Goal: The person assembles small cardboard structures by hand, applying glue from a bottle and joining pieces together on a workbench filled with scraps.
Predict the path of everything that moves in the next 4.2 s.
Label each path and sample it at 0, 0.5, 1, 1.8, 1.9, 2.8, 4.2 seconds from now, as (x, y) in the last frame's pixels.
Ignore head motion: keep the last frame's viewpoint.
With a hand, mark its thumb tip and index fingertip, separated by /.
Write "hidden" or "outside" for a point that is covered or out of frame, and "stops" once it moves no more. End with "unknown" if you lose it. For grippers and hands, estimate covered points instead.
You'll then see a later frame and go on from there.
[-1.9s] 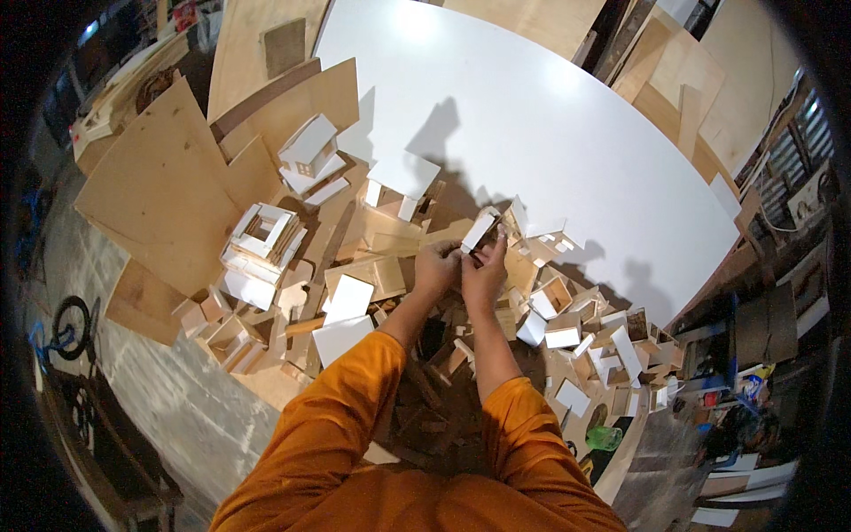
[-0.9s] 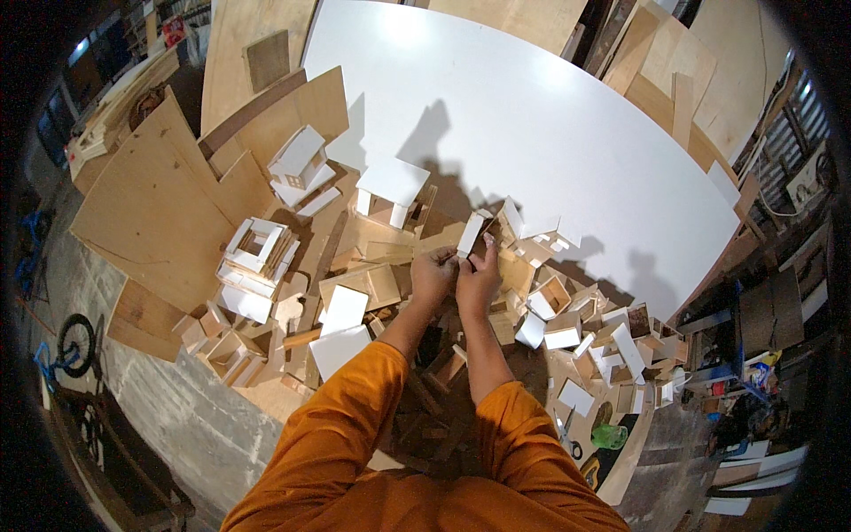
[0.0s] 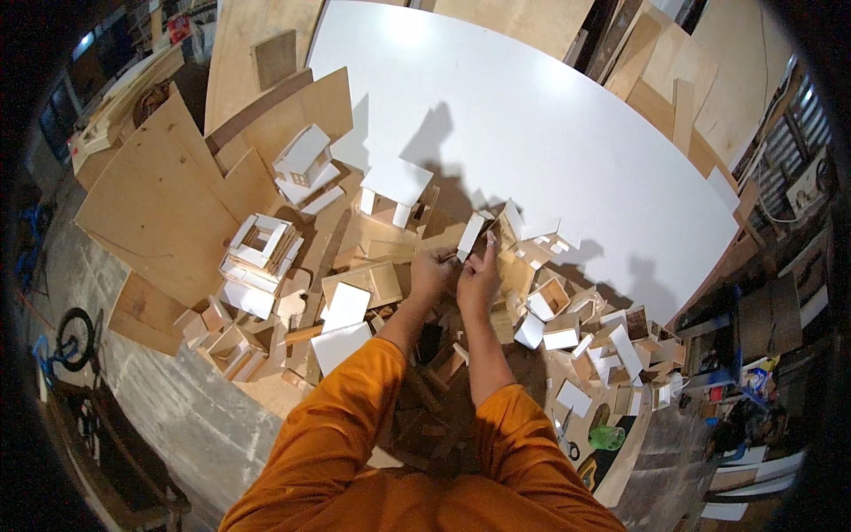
left hand: (455, 258)/(457, 250) (454, 258)/(453, 250) (433, 261)/(438, 236) (419, 255)/(416, 235) (416, 255)/(413, 234) (409, 346)/(406, 321) (454, 280)/(438, 275)
right hand: (471, 263)/(490, 233) (469, 262)/(493, 234) (514, 277)/(545, 248) (586, 394)/(617, 368) (582, 397)/(612, 372) (595, 437)/(617, 413) (617, 431)/(637, 410)

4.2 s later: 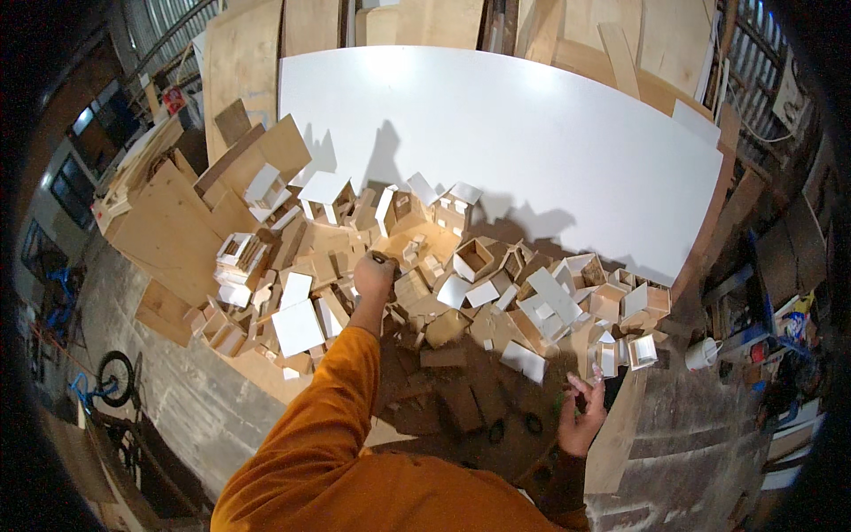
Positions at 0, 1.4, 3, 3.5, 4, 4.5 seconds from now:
left hand: (394, 262)/(382, 261) (392, 230)/(383, 234) (367, 240)/(354, 219) (345, 288)/(347, 287) (386, 417)/(388, 424) (349, 487)/(350, 497)
right hand: (572, 392)/(595, 366) (578, 393)/(598, 370) (583, 388)/(606, 363) (578, 402)/(601, 376) (561, 418)/(582, 390) (456, 485)/(463, 465)

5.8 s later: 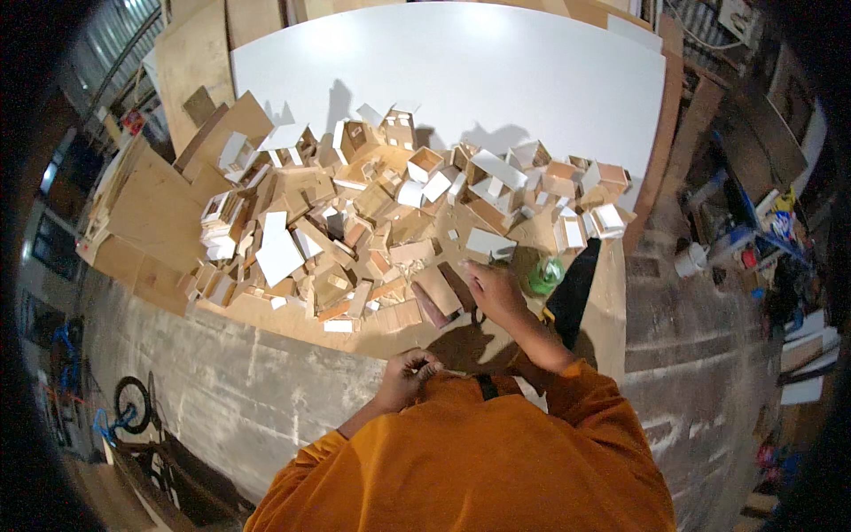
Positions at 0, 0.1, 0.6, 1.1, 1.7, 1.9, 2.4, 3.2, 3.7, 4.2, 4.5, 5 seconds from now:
small thin wooden strip: hidden hidden (447, 249) (440, 318) (484, 305) (514, 307) hidden hidden hidden hidden hidden (513, 290)
left hand: (439, 366)/(434, 368) (438, 363)/(436, 362) (397, 352)/(401, 345) (445, 321)/(458, 318) (488, 309)/(493, 305) (511, 311)/(521, 305) (531, 308)/(543, 301) (523, 309)/(542, 301) (524, 308)/(542, 300) (519, 309)/(538, 300) (517, 305)/(532, 296) (510, 293)/(504, 259)
right hand: (471, 282)/(464, 262) (460, 261)/(452, 245) (449, 249)/(450, 227) (452, 330)/(467, 292) (557, 275)/(562, 252) (552, 273)/(558, 248) (549, 299)/(559, 265) (552, 301)/(552, 302) (549, 301)/(545, 298) (545, 307)/(543, 282) (555, 304)/(557, 275) (534, 310)/(530, 282)

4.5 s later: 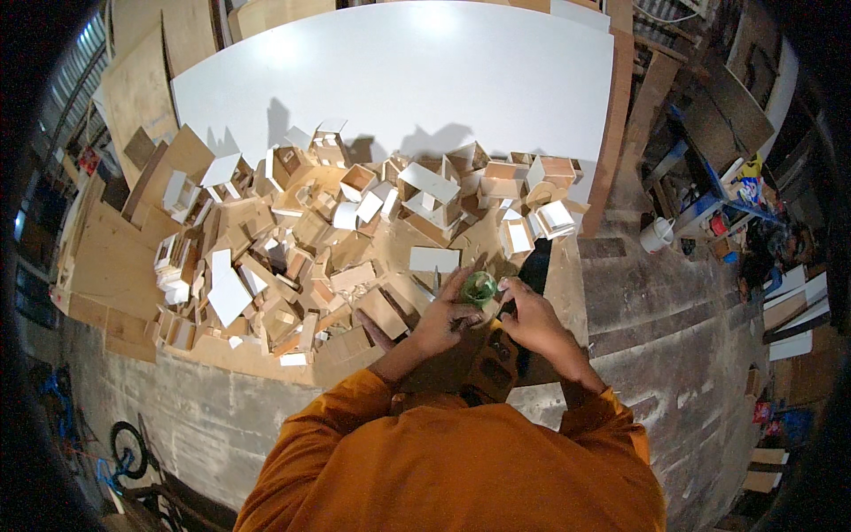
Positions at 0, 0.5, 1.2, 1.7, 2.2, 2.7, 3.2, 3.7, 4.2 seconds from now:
small thin wooden strip: hidden (456, 309) (441, 311) (410, 334) (271, 385) (238, 345) (275, 214) (291, 173) (291, 171)
left hand: (466, 319)/(481, 309) (453, 312)/(442, 279) (443, 326)/(426, 281) (406, 338)/(380, 299) (277, 387)/(249, 350) (224, 378)/(216, 358) (220, 287)/(222, 275) (259, 173)/(262, 166) (273, 169)/(279, 164)
right hand: (506, 314)/(504, 284) (480, 327)/(473, 298) (457, 323)/(454, 312) (420, 337)/(425, 328) (285, 397)/(261, 374) (245, 352)/(232, 315) (285, 221)/(303, 191) (288, 180)/(311, 161) (286, 176)/(306, 163)

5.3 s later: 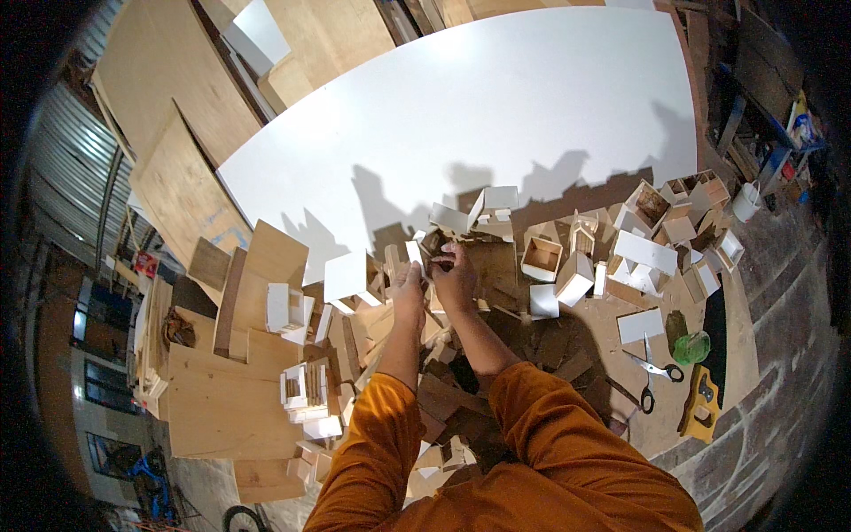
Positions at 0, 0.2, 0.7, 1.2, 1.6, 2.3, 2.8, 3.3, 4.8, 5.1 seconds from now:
left hand: (414, 263)/(422, 260) (414, 263)/(421, 263) (415, 263)/(422, 262) (418, 265)/(420, 254) (411, 271)/(412, 255) (434, 287)/(430, 279) (400, 331)/(378, 299) (421, 454)/(419, 435) (597, 454)/(596, 455) (580, 439)/(575, 453)
right hand: (433, 264)/(445, 248) (434, 264)/(446, 247) (434, 262)/(444, 248) (443, 268)/(446, 244) (454, 265)/(456, 242) (476, 255)/(482, 227) (520, 246)/(537, 216) (604, 343)/(633, 297) (693, 374)/(696, 345) (692, 351)/(692, 328)

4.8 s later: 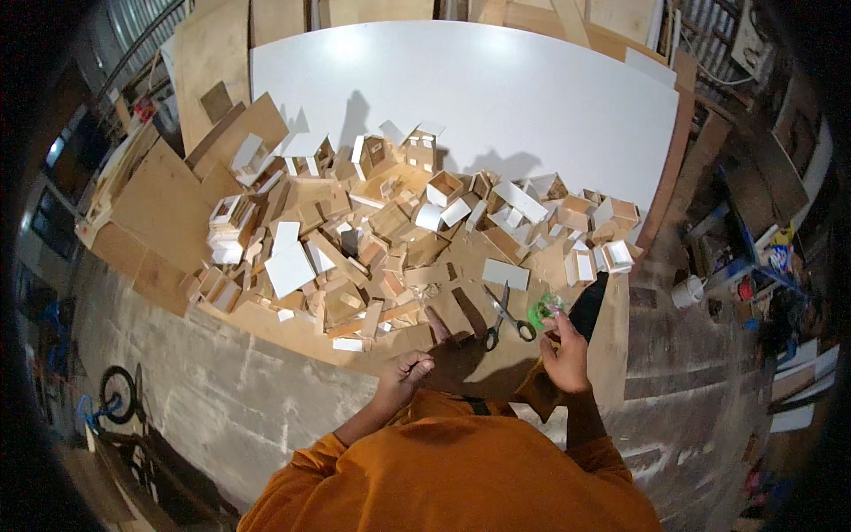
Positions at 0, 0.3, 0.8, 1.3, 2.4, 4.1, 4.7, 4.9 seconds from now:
green plastic glue jar: (544, 314) (544, 314) (544, 314) (549, 315) (514, 313) (481, 290) (551, 289) (561, 297)
left hand: (428, 364)/(427, 368) (415, 335)/(409, 352) (457, 325)/(455, 321) (509, 321)/(511, 296) (505, 287)/(506, 298) (464, 271)/(491, 276) (462, 251)/(462, 236) (393, 170)/(388, 162)
right hand: (544, 337)/(551, 308) (548, 315)/(552, 291) (554, 329)/(565, 310) (542, 334)/(552, 322) (501, 317)/(518, 276) (514, 334)/(527, 283) (538, 301)/(568, 275) (553, 307)/(580, 279)

